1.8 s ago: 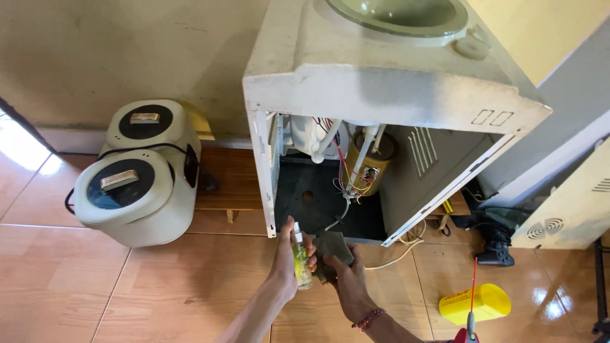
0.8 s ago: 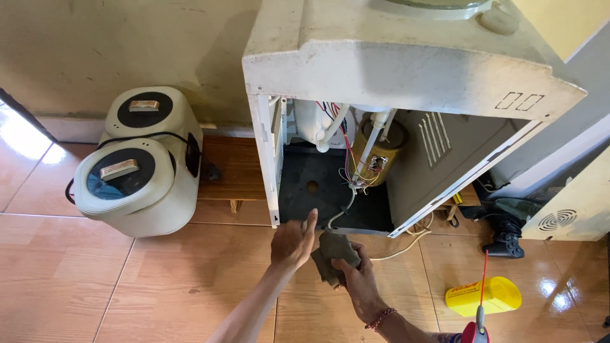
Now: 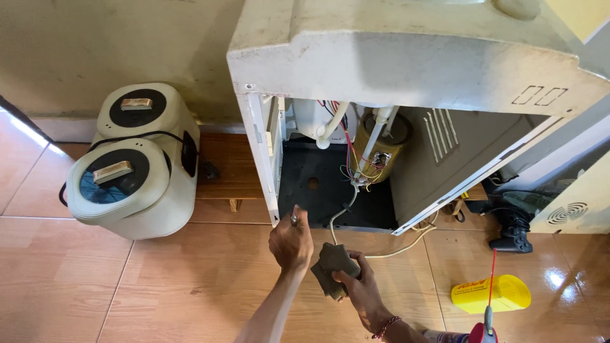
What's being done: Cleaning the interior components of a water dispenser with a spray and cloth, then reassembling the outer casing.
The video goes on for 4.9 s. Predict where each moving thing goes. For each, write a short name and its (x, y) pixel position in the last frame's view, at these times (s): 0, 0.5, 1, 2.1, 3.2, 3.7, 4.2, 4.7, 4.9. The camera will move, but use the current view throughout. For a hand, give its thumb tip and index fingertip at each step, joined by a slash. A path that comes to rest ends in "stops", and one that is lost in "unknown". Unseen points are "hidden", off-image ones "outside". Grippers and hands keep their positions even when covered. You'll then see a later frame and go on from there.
small clear spray bottle: (295, 222) (291, 220) (337, 228) (300, 222) (342, 227) (305, 231) (314, 233) (324, 234) (330, 238)
dark grey cloth: (334, 268) (328, 275) (336, 286) (331, 286) (338, 295) (342, 289) (334, 271) (334, 257) (333, 252)
left hand: (299, 209)/(304, 232) (293, 206)/(299, 233) (349, 222)/(340, 244) (306, 203)/(308, 232) (350, 218)/(347, 243) (312, 217)/(307, 247) (287, 225)/(292, 254) (333, 237)/(331, 222) (335, 250)/(327, 219)
right hand: (337, 277)/(339, 255) (331, 284)/(331, 262) (334, 285)/(333, 264) (335, 292)/(335, 270) (339, 299)/(336, 276) (345, 296)/(344, 273) (337, 278)/(343, 250) (337, 233)/(320, 232) (337, 235)/(321, 227)

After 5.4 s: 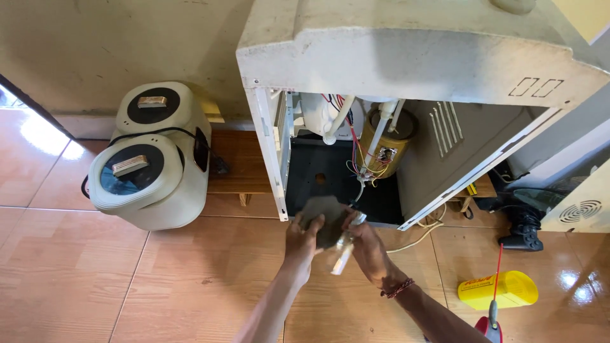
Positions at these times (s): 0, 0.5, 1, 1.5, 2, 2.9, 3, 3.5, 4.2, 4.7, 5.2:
small clear spray bottle: (346, 248) (369, 227) (368, 216) (334, 212) (336, 197) (362, 188) (354, 200) (342, 219) (344, 201) (322, 202) (325, 194)
dark grey cloth: (325, 219) (337, 228) (346, 232) (320, 239) hidden hidden hidden (375, 240) (373, 228) (358, 220) (359, 215)
left hand: (322, 219)/(316, 210) (332, 225)/(328, 209) (341, 223)/(345, 206) (318, 224)/(321, 211) (317, 205)/(340, 197) (342, 179)/(351, 180) (336, 183)/(357, 193) (326, 192)/(348, 198) (316, 200)/(339, 203) (310, 203)/(330, 205) (317, 191)/(331, 198)
right hand: (353, 230)/(346, 232) (374, 208)/(367, 195) (377, 196)/(374, 170) (320, 212)/(318, 188) (314, 194)/(335, 169) (351, 170)/(377, 164) (343, 184)/(360, 180) (332, 212)/(338, 206) (328, 193)/(342, 184) (309, 199)/(312, 178) (313, 189)/(318, 180)

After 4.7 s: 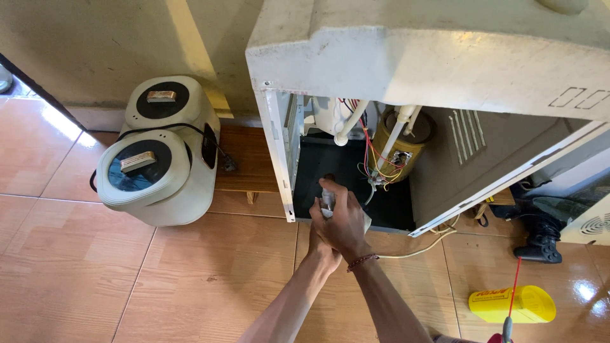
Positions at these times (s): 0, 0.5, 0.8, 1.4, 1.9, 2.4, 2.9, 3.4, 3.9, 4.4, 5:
small clear spray bottle: (330, 204) (333, 196) (331, 189) (344, 206) (335, 188) (335, 187) (365, 202) (397, 195) (429, 207) (437, 199) (446, 213)
dark grey cloth: (366, 223) (367, 218) (369, 209) (379, 229) (380, 216) (374, 225) (396, 241) (421, 236) (435, 243) (452, 251) (468, 275)
left hand: (317, 204)/(337, 206) (324, 192)/(339, 199) (325, 184)/(340, 191) (332, 178)/(345, 190) (337, 176)/(351, 188) (338, 187)/(350, 185) (366, 194)/(378, 202) (390, 199)/(395, 212) (411, 192)/(414, 211) (423, 189)/(437, 209) (437, 226)/(432, 242)
right hand: (317, 200)/(321, 179) (321, 190)/(326, 181) (323, 179)/(329, 171) (338, 192)/(343, 189) (334, 172)/(333, 169) (329, 184)/(335, 174) (357, 193)/(367, 186) (386, 183)/(408, 178) (416, 185)/(447, 188) (429, 187)/(450, 183) (439, 197)/(469, 195)

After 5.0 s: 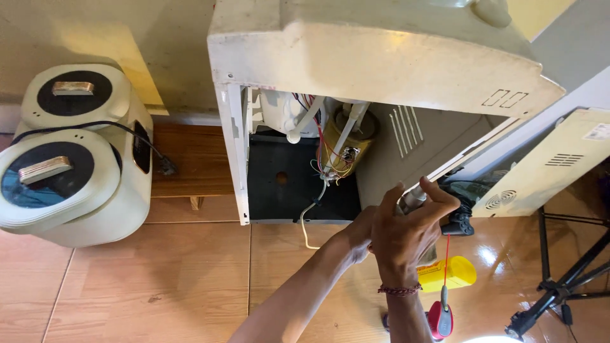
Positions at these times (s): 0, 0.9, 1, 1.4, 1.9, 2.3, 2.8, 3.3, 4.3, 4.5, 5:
small clear spray bottle: (411, 201) (415, 209) (419, 205) (423, 173) (408, 186) (358, 230) (358, 241) (398, 236) (438, 209) (436, 221) (382, 227)
dark grey cloth: (428, 254) (428, 234) (428, 231) (427, 222) (416, 240) (375, 273) (374, 285) (376, 272) (381, 239) (378, 227) (351, 203)
left hand: (398, 213)/(395, 229) (405, 209)/(404, 235) (409, 203)/(407, 228) (398, 173)/(405, 190) (362, 199)/(375, 213) (345, 221)/(361, 233) (351, 234)/(369, 243) (365, 215)/(366, 238) (380, 184)/(387, 207) (381, 190)/(377, 214) (345, 196)/(345, 221)
right hand: (402, 186)/(430, 183) (406, 188)/(437, 189) (407, 184)/(443, 185) (416, 161)/(441, 153) (387, 179)/(422, 162) (349, 222)/(367, 211) (347, 234)/(366, 222) (375, 223)/(406, 225) (425, 188)/(482, 197) (414, 199)/(471, 213) (356, 204)/(399, 210)

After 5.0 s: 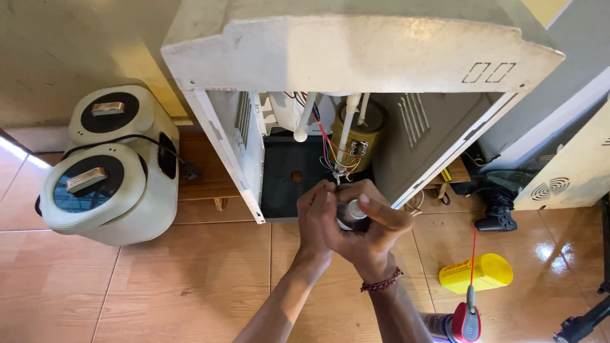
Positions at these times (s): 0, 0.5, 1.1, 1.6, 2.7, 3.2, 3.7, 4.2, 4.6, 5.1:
small clear spray bottle: (352, 214) (321, 210) (320, 204) (312, 207) (282, 178) (260, 198) (299, 261) (305, 268) (301, 271) (301, 271)
dark grey cloth: (341, 195) (314, 193) (317, 243) (324, 224) (290, 157) (273, 152) (318, 247) (321, 255) (312, 240) (291, 222)
white water dispenser: (343, 95) (343, 95) (343, 95) (343, 95) (343, 95) (343, 95) (343, 95) (343, 95) (343, 95) (344, 80)
left hand: (334, 188)/(337, 213) (325, 197)/(317, 194) (305, 204)/(312, 215) (295, 198)/(305, 210) (285, 182)/(273, 164) (272, 197)/(254, 179) (311, 268)/(301, 252) (304, 274)/(301, 251) (278, 214)/(242, 213) (266, 216)/(255, 208)
right hand: (328, 193)/(366, 196) (295, 194)/(310, 204) (297, 198)/(321, 181) (289, 209)/(312, 181) (300, 174)/(296, 160) (282, 165)/(285, 138) (323, 259)/(318, 241) (320, 265)/(316, 248) (308, 251)/(310, 229) (292, 235)/(293, 211)

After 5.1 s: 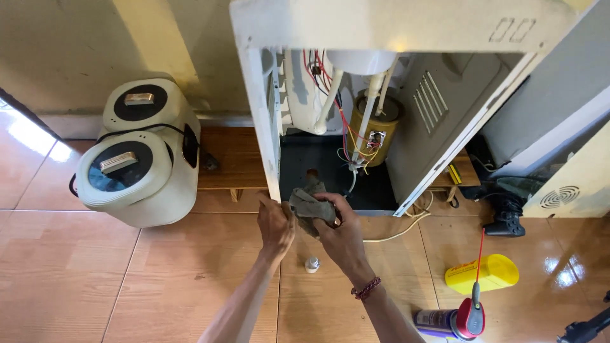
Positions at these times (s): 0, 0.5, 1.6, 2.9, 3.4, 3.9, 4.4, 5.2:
dark grey cloth: (311, 208) (302, 154) (295, 137) (301, 153) (299, 200) (296, 197) (313, 165) hidden
white water dispenser: (372, 71) (370, 66) (385, 71) (386, 70) (378, 77) (375, 93) (376, 110) (381, 124)
left hand: (283, 205)/(273, 197) (276, 209)/(257, 198) (278, 212)/(266, 204) (276, 212)/(266, 207) (277, 213)/(266, 207) (279, 203)/(267, 196) (282, 197)/(270, 190) (282, 202)/(270, 191)
right hand: (311, 221)/(313, 197) (313, 151)/(319, 128) (304, 145)/(305, 122) (313, 156)/(309, 153) (305, 222)/(295, 197) (312, 215)/(294, 203) (317, 179)/(309, 155) (297, 150)/(289, 135)

